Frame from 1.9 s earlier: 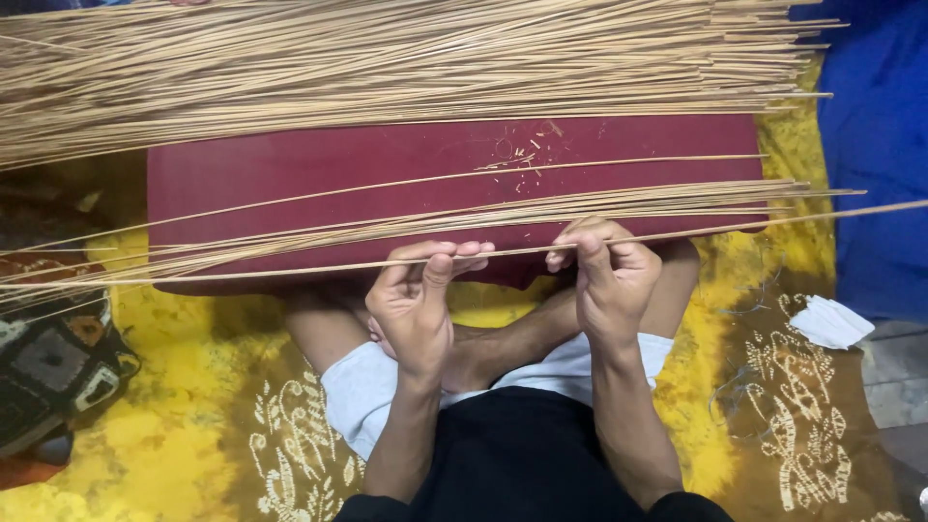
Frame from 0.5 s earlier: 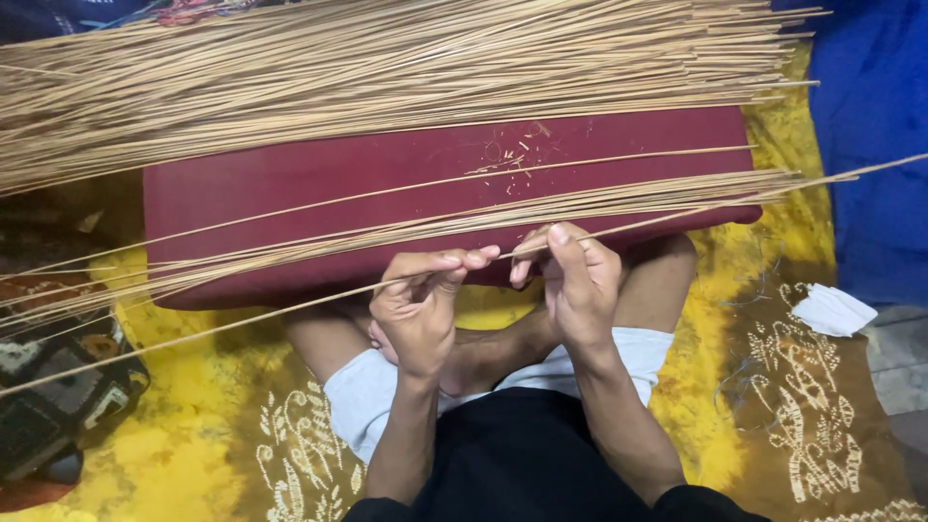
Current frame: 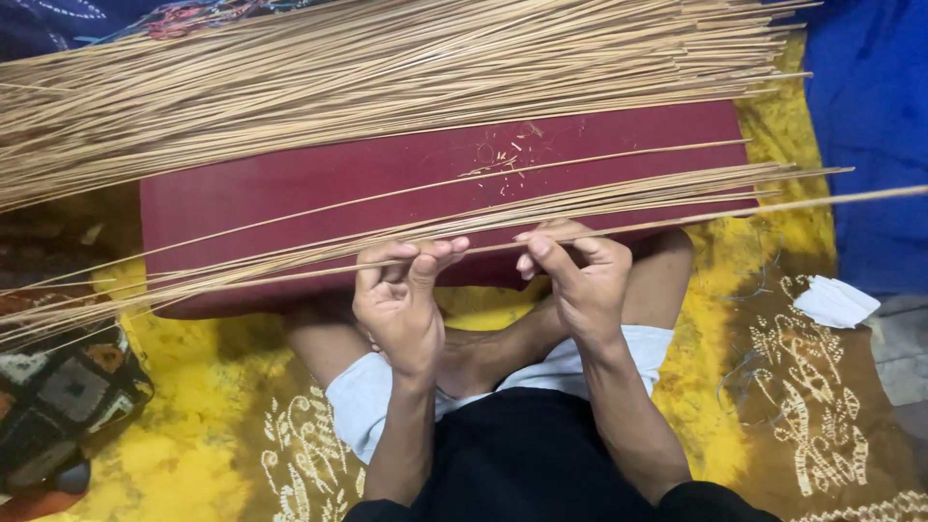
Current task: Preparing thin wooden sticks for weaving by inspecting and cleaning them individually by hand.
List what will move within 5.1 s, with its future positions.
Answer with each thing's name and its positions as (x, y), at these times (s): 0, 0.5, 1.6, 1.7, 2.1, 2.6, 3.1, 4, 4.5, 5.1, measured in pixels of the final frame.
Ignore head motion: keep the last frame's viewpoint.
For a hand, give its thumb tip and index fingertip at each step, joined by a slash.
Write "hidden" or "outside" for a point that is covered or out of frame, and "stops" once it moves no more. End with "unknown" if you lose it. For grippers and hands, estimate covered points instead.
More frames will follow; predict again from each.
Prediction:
long thin wooden stick: (476, 251) (479, 275) (463, 278) (471, 278) (475, 269) (469, 266) (462, 275) (466, 257) (464, 250) (450, 247)
left hand: (425, 249)/(413, 252) (466, 268)/(451, 280) (424, 276)/(410, 285) (422, 277)/(408, 286) (428, 273)/(414, 280) (434, 268)/(419, 275) (461, 268)/(446, 281) (381, 273)/(410, 265) (374, 268)/(403, 261) (362, 268)/(392, 261)
right hand: (534, 239)/(525, 240) (594, 221)/(543, 256) (547, 282)/(558, 223) (552, 279)/(546, 250) (548, 254)/(535, 265) (540, 264)/(533, 264) (562, 239)/(547, 251) (557, 238)/(545, 250) (554, 232)/(548, 244) (495, 179)/(500, 133)

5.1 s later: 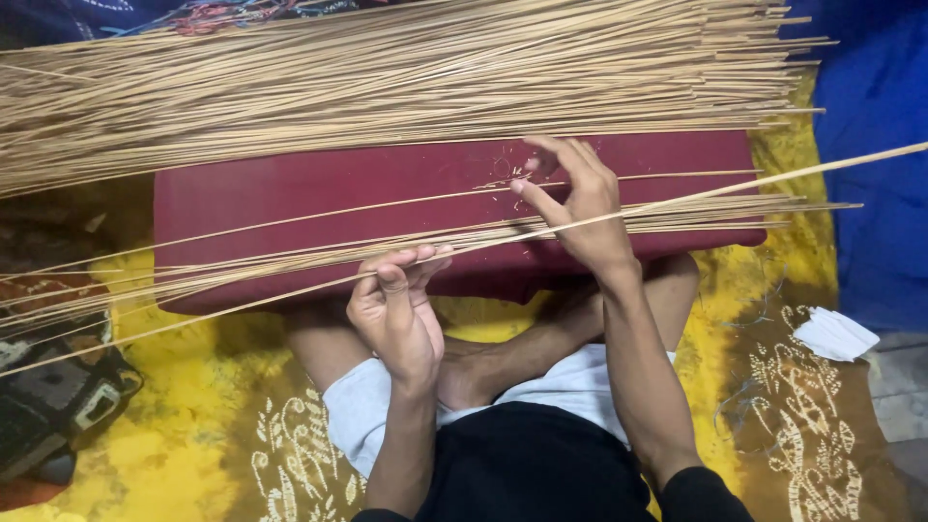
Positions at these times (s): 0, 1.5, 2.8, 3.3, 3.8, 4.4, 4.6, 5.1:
long thin wooden stick: (467, 249) (470, 272) (465, 272) (465, 263) (465, 263) (466, 261) (466, 260) (457, 261)
left hand: (380, 266)/(409, 260) (454, 269)/(448, 271) (437, 277)/(449, 270) (435, 270)/(445, 264) (427, 265)/(437, 259) (410, 266)/(423, 262) (414, 267)/(425, 263) (435, 270)/(444, 264)
right hand: (514, 184)/(522, 139) (544, 256)/(534, 262) (551, 255)/(538, 269) (557, 248)/(546, 255) (558, 257)/(552, 265) (577, 263)/(581, 223) (578, 262)/(565, 229) (590, 219)/(568, 234)

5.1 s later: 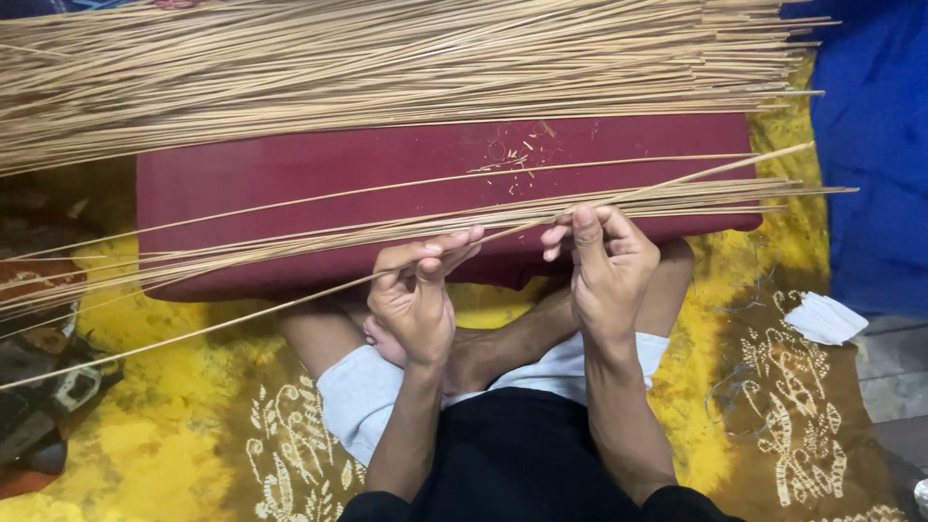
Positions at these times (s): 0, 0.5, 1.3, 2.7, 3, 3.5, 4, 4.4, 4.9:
long thin wooden stick: (450, 249) (447, 244) (436, 230) (443, 239) (441, 249) (451, 249) (449, 235) (439, 231) (423, 220)
left hand: (426, 259)/(436, 253) (426, 254)/(437, 245) (401, 235)/(417, 230) (426, 237)/(442, 232) (444, 244)/(459, 248) (475, 239)/(494, 242) (454, 231)/(475, 229) (433, 228)/(453, 224) (403, 221)/(424, 216)
right hand: (585, 206)/(562, 221) (554, 214)/(541, 229) (511, 237)/(518, 151) (565, 217)/(535, 227) (584, 213)/(556, 238) (581, 221)/(556, 239) (568, 235)/(549, 259) (587, 214)/(569, 238) (510, 238)/(521, 136)

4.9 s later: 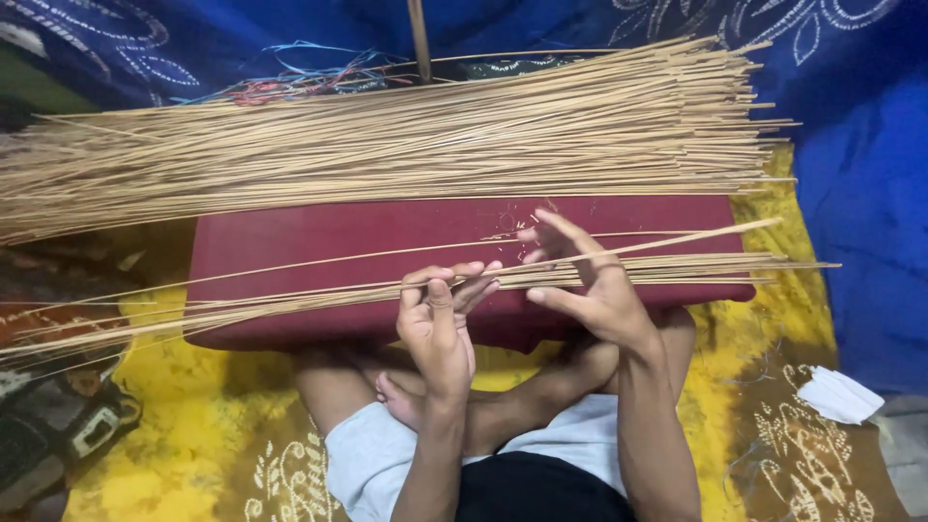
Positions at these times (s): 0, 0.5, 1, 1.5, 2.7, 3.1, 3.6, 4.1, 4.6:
long thin wooden stick: (447, 281) (456, 298) (467, 307) (465, 297) (464, 300) (470, 315) (464, 306) (460, 305) (472, 290)
left hand: (429, 281)/(447, 278) (447, 292)/(465, 291) (470, 298)/(481, 300) (473, 284)/(484, 289) (455, 300)/(470, 297) (487, 307)/(501, 310) (472, 300)/(487, 299) (477, 300)/(501, 300) (470, 286)/(492, 286)
right hand: (524, 300)/(533, 211) (545, 292)/(540, 291) (571, 295)/(557, 296) (575, 288)/(555, 290) (564, 291)/(562, 277) (610, 275)/(589, 299) (594, 287)/(562, 288) (595, 277)/(576, 291) (587, 264)/(571, 288)

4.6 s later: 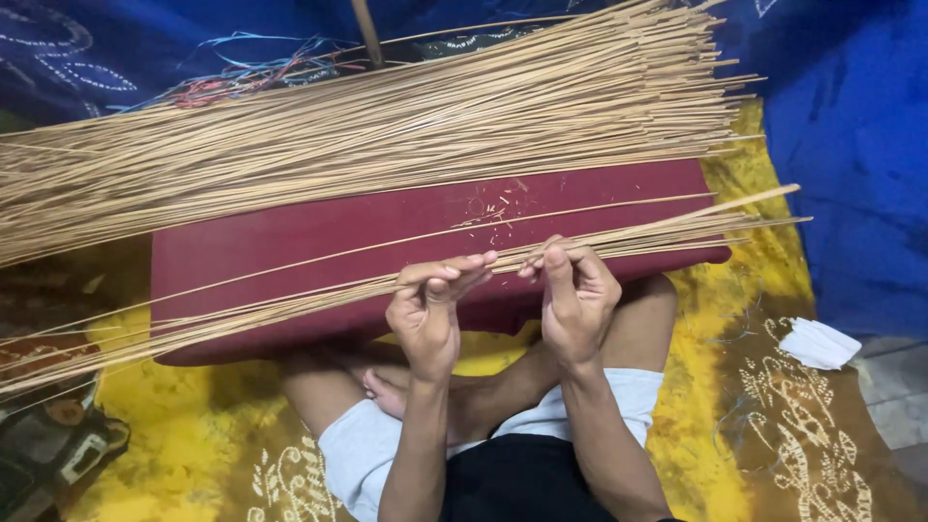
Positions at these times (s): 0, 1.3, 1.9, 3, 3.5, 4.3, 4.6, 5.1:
long thin wooden stick: (435, 281) (382, 263) (371, 249) (379, 273) (383, 280) stops
left hand: (431, 278)/(456, 276) (324, 287)/(335, 274) (319, 263)/(340, 254) (379, 264)/(403, 264) (379, 279)/(403, 272) (414, 278)/(429, 277) (427, 275)/(438, 276) (420, 273)/(428, 270)
right hand: (551, 245)/(537, 271) (724, 171)/(719, 185) (505, 208)/(518, 212) (517, 228)/(509, 236) (545, 229)/(508, 251) (529, 249)/(514, 264) (520, 252)/(507, 265) (513, 271)/(505, 242)

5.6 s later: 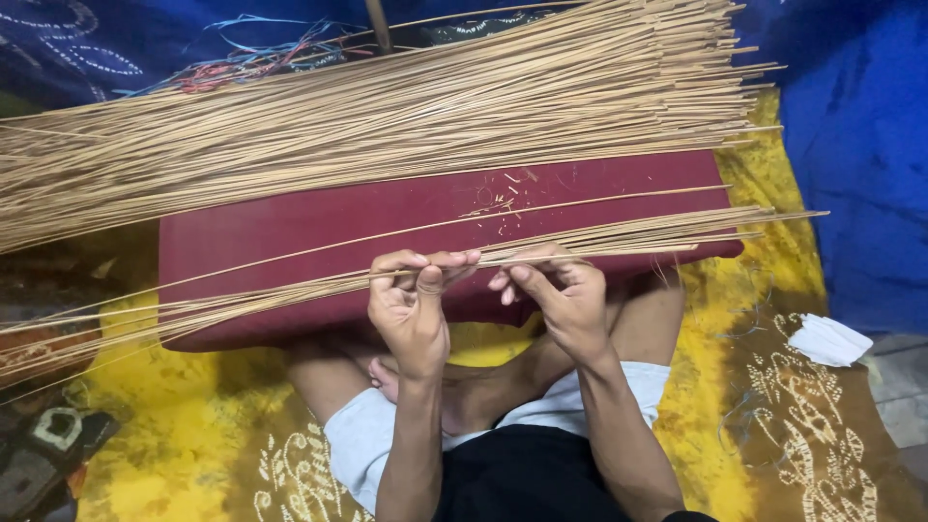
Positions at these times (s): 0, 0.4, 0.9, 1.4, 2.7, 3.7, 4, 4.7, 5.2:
long thin wooden stick: (392, 274) (395, 274) (393, 274) (394, 285) (383, 288) (361, 264) (368, 267) (378, 292) (364, 287)
left hand: (427, 264)/(421, 262) (431, 263)/(426, 265) (417, 262)/(412, 265) (437, 268)/(430, 273) (423, 273)/(416, 277) (378, 251)/(370, 252) (383, 258)/(376, 255) (428, 271)/(422, 272) (395, 271)/(390, 270)
right hand: (515, 268)/(504, 265) (549, 251)/(531, 254) (537, 253)/(536, 243) (609, 219)/(546, 254) (558, 218)/(547, 232) (521, 212)/(519, 217) (517, 236)/(518, 222) (569, 213)/(560, 237) (631, 192)/(604, 202)

